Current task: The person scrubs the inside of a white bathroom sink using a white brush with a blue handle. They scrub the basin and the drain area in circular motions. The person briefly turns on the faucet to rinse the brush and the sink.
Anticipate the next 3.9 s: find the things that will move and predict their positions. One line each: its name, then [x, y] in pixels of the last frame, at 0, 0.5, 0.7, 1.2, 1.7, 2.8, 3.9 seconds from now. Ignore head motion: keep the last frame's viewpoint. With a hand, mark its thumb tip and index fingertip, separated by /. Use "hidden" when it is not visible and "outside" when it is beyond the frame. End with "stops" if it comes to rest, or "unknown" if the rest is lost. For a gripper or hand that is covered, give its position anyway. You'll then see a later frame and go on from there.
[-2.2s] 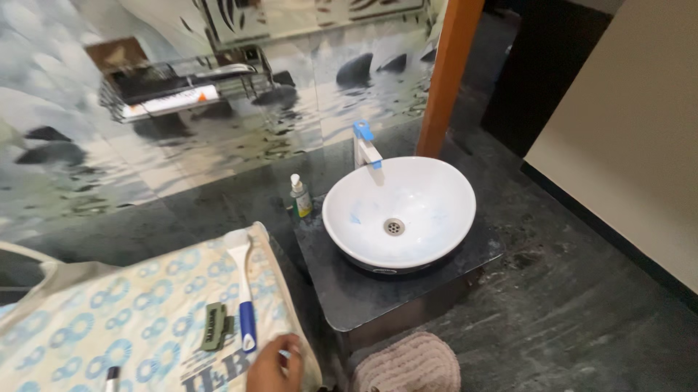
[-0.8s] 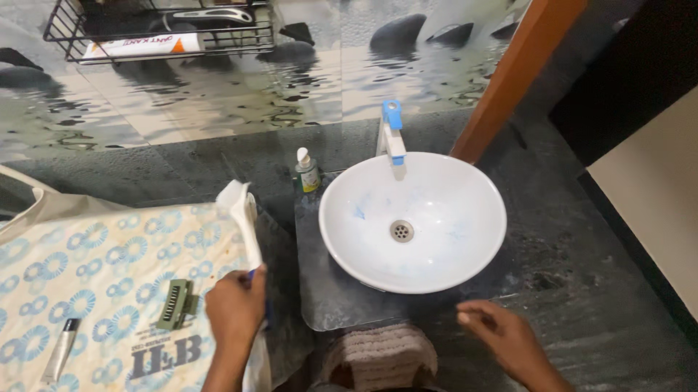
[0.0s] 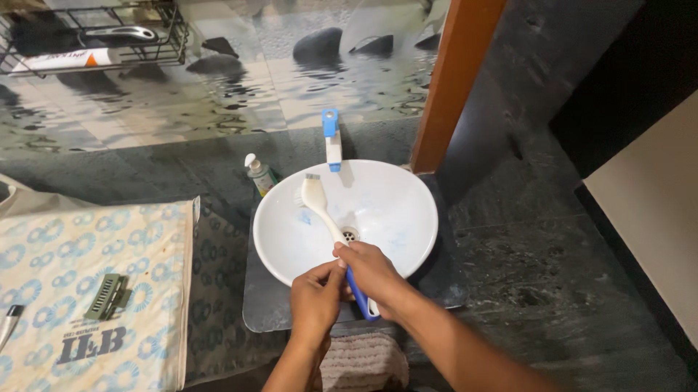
white scrub brush with blue handle: [339, 242] [399, 255] [411, 253] [414, 254] [401, 252] [375, 224] [371, 214]
blue faucet lever: [329, 122] [329, 122] [329, 122] [329, 122] [329, 122] [341, 133] [345, 140]
left hand: [343, 261]/[353, 268] [321, 311]/[316, 316] [269, 346]/[266, 349] [271, 310]/[267, 302] [275, 299]/[278, 315] [331, 154]/[340, 138] [343, 153]/[346, 133]
right hand: [337, 245]/[333, 259] [399, 270]/[403, 259] [414, 277]/[419, 257] [426, 285]/[431, 268] [410, 276]/[420, 264] [382, 245]/[390, 240] [375, 235]/[382, 235]

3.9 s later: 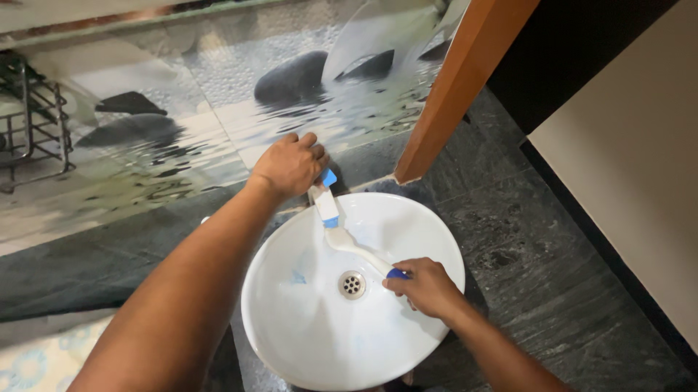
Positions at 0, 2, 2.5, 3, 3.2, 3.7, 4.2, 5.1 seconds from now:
white scrub brush with blue handle: [376, 262] [411, 279] [349, 298] [358, 273] [350, 307] [368, 346] [361, 351] [362, 360]
left hand: [322, 187]/[319, 159] [305, 387]/outside unknown
right hand: [387, 286]/[389, 279] [426, 303]/[425, 280] [367, 311]/[356, 286] [369, 293]/[367, 270] [362, 325]/[357, 300] [384, 366]/[380, 338] [394, 377]/[373, 340] [384, 388]/[373, 350]

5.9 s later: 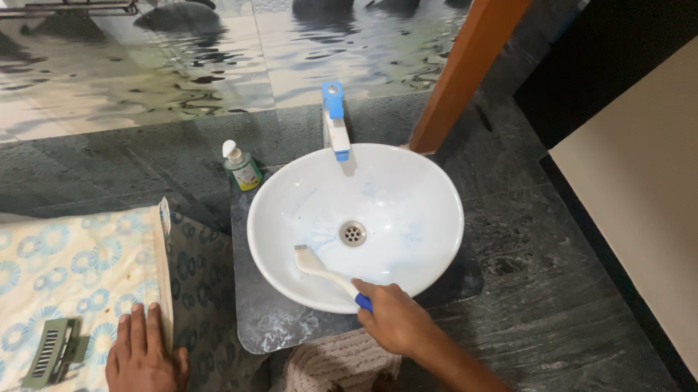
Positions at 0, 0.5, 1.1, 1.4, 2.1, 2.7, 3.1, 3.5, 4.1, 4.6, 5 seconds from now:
white scrub brush with blue handle: [345, 283] [340, 230] [402, 297] [325, 259] [396, 287] [337, 230] [316, 256] [322, 248] [327, 263] [320, 232] [321, 252]
left hand: [179, 351]/[151, 305] [184, 348]/[154, 305] [183, 356]/[158, 309] [185, 353]/[156, 309] [182, 357]/[155, 311] [185, 355]/[157, 310] [182, 355]/[154, 312] [174, 334]/[147, 312] [164, 313]/[154, 301] [172, 325]/[153, 307] [182, 348]/[157, 309]
right hand: [361, 313]/[357, 283] [344, 256]/[351, 232] [424, 324]/[416, 302] [346, 285]/[345, 262] [406, 312]/[399, 285] [347, 255]/[351, 232] [332, 282]/[332, 256] [336, 270]/[333, 246] [344, 284]/[338, 262] [331, 261]/[333, 236] [336, 274]/[336, 261]

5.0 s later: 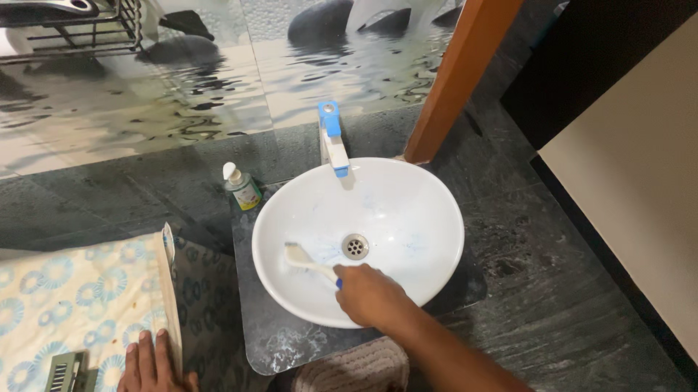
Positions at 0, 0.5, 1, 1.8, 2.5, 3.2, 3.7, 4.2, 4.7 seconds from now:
white scrub brush with blue handle: [326, 271] [328, 286] [326, 258] [339, 251] [335, 239] [398, 304] [330, 247] [376, 305] [318, 275]
right hand: [343, 292]/[342, 279] [343, 304]/[343, 284] [335, 271]/[339, 262] [343, 267]/[350, 255] [340, 255]/[346, 241] [405, 320]/[407, 307] [336, 267]/[342, 256] [393, 316]/[387, 307] [335, 298]/[336, 282]

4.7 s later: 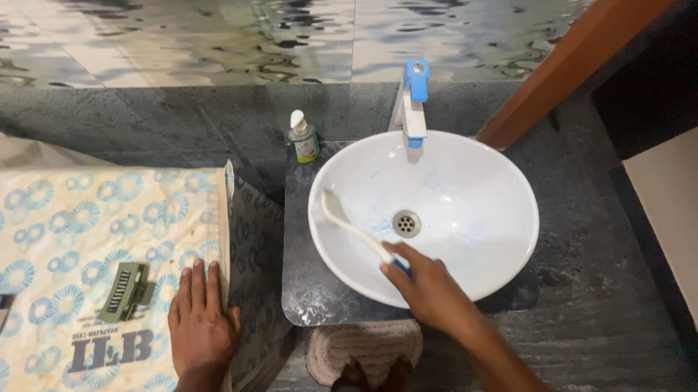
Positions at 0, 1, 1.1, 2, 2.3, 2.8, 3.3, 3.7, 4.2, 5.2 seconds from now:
white scrub brush with blue handle: [372, 243] [455, 277] [416, 269] [407, 275] [390, 242] [414, 273] [428, 251] [413, 223] [448, 296] [413, 288]
right hand: [387, 269]/[387, 254] [464, 300]/[465, 285] [434, 288]/[435, 272] [420, 290]/[419, 273] [409, 263]/[412, 251] [431, 284]/[431, 274] [433, 269]/[435, 259] [416, 246]/[421, 235] [467, 310]/[463, 301] [432, 305]/[428, 295]

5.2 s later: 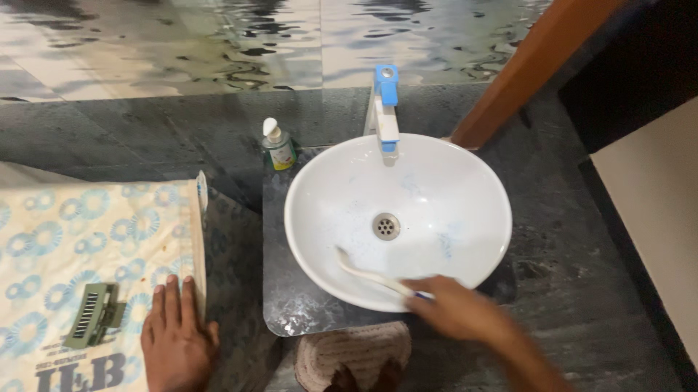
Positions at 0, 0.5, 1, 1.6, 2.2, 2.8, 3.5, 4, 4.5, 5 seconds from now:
white scrub brush with blue handle: [392, 284] [407, 293] [497, 298] [481, 263] [441, 283] [385, 293] [440, 310] [467, 270] [472, 216] [444, 247]
left hand: [212, 321]/[185, 277] [213, 321]/[186, 277] [212, 319]/[185, 275] [213, 317]/[186, 274] [212, 317]/[184, 274] [209, 317]/[182, 274] [209, 318]/[182, 275] [209, 318]/[182, 274] [204, 320]/[178, 277] [200, 308]/[174, 275]
right hand: [410, 299]/[407, 290] [428, 314]/[424, 299] [517, 333]/[515, 320] [499, 270]/[502, 274] [456, 298]/[457, 286] [411, 320]/[409, 301] [476, 340]/[472, 315] [480, 293]/[480, 270] [482, 239]/[484, 218] [458, 262]/[454, 249]

